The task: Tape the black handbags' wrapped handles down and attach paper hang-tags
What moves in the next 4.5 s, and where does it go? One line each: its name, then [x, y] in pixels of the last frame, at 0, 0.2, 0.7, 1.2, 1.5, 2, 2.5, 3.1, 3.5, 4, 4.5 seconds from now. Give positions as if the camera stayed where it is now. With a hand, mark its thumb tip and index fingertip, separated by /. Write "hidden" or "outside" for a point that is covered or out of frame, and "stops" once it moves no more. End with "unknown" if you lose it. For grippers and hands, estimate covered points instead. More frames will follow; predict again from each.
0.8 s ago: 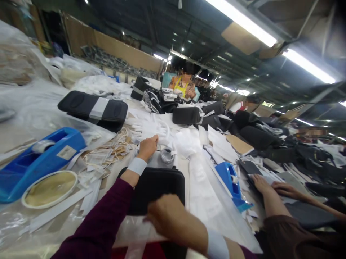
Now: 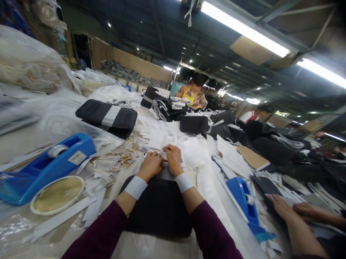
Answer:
translucent white wrapping strip: [164, 155] [164, 154] [166, 150] [158, 187] [157, 192] [158, 193] [158, 203] [155, 216] [153, 214] [151, 214] [155, 204]
left hand: [164, 167]/[164, 164] [164, 167]/[165, 163] [164, 167]/[165, 163] [159, 162]/[164, 162] [161, 162]/[165, 163] [154, 206]/[165, 196] [155, 210]/[165, 200] [156, 212]/[165, 200] [155, 215]/[164, 199] [154, 215]/[164, 199] [145, 200]/[153, 200]
right hand: [166, 149]/[164, 151] [167, 146]/[164, 148] [170, 139]/[168, 144] [159, 204]/[151, 208] [157, 214]/[150, 216] [157, 241]/[151, 226] outside outside outside outside [162, 182]/[160, 186]

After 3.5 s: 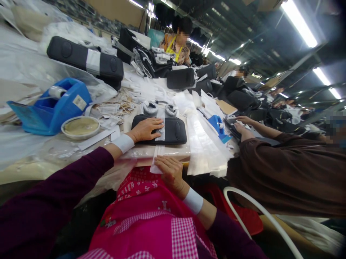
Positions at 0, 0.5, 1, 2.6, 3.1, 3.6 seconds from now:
left hand: [160, 135]/[164, 126] [159, 135]/[165, 126] [151, 127]/[157, 126] unknown
right hand: [163, 169]/[152, 165] [162, 152]/[151, 152] [161, 117]/[160, 119] unknown

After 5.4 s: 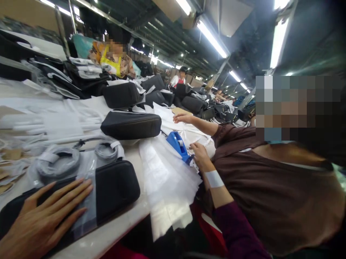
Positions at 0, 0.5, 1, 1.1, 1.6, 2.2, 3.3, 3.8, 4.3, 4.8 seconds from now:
translucent white wrapping strip: hidden hidden [87, 202] [85, 200] [80, 207] stops
brown paper hang-tag with string: hidden hidden hidden hidden hidden hidden outside outside outside [19, 188]

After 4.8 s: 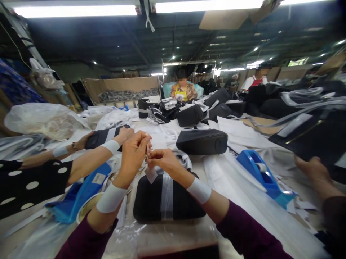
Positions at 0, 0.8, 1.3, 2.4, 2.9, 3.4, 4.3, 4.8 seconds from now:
brown paper hang-tag with string: [151, 173] [154, 175] [174, 164] [169, 146] hidden hidden [159, 153] hidden
left hand: [150, 138]/[150, 143] [148, 138]/[150, 142] [152, 132]/[153, 136] [162, 157]/[168, 153] [160, 159]/[162, 161] [162, 157]/[163, 158] [158, 148]/[154, 149] [156, 149]/[153, 147]
right hand: [146, 162]/[148, 162] [152, 162]/[147, 161] [170, 147]/[171, 148] [166, 135]/[166, 139] [164, 156]/[161, 153] unknown

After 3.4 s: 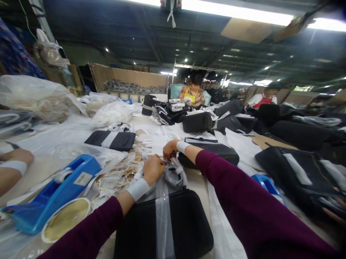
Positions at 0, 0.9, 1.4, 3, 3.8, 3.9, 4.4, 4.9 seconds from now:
black handbag with wrapped handles: [163, 227] [163, 227] [163, 227] [167, 212] [170, 225] [168, 230] [165, 232] [166, 229]
translucent white wrapping strip: [163, 222] [163, 222] [163, 222] [166, 208] [171, 221] [169, 224] [164, 229] [165, 226]
brown paper hang-tag with string: hidden [159, 161] hidden [167, 173] [169, 172] [169, 173] [161, 176] [158, 176]
left hand: [162, 165]/[163, 166] [159, 155]/[155, 155] [156, 155]/[154, 151] [162, 170]/[162, 173] [173, 174]/[172, 165] [158, 191]/[156, 180] [129, 230]/[125, 216] [135, 221]/[138, 211]

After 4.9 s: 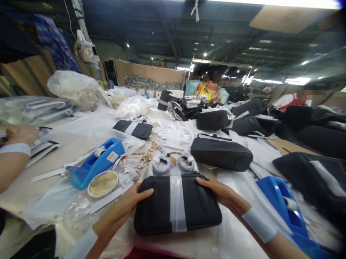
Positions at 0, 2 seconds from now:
black handbag with wrapped handles: [177, 203] [137, 117]
translucent white wrapping strip: [177, 201] [137, 113]
left hand: [156, 189]/[157, 185] [162, 119]/[160, 116]
right hand: [196, 181]/[193, 186] [170, 153]/[168, 148]

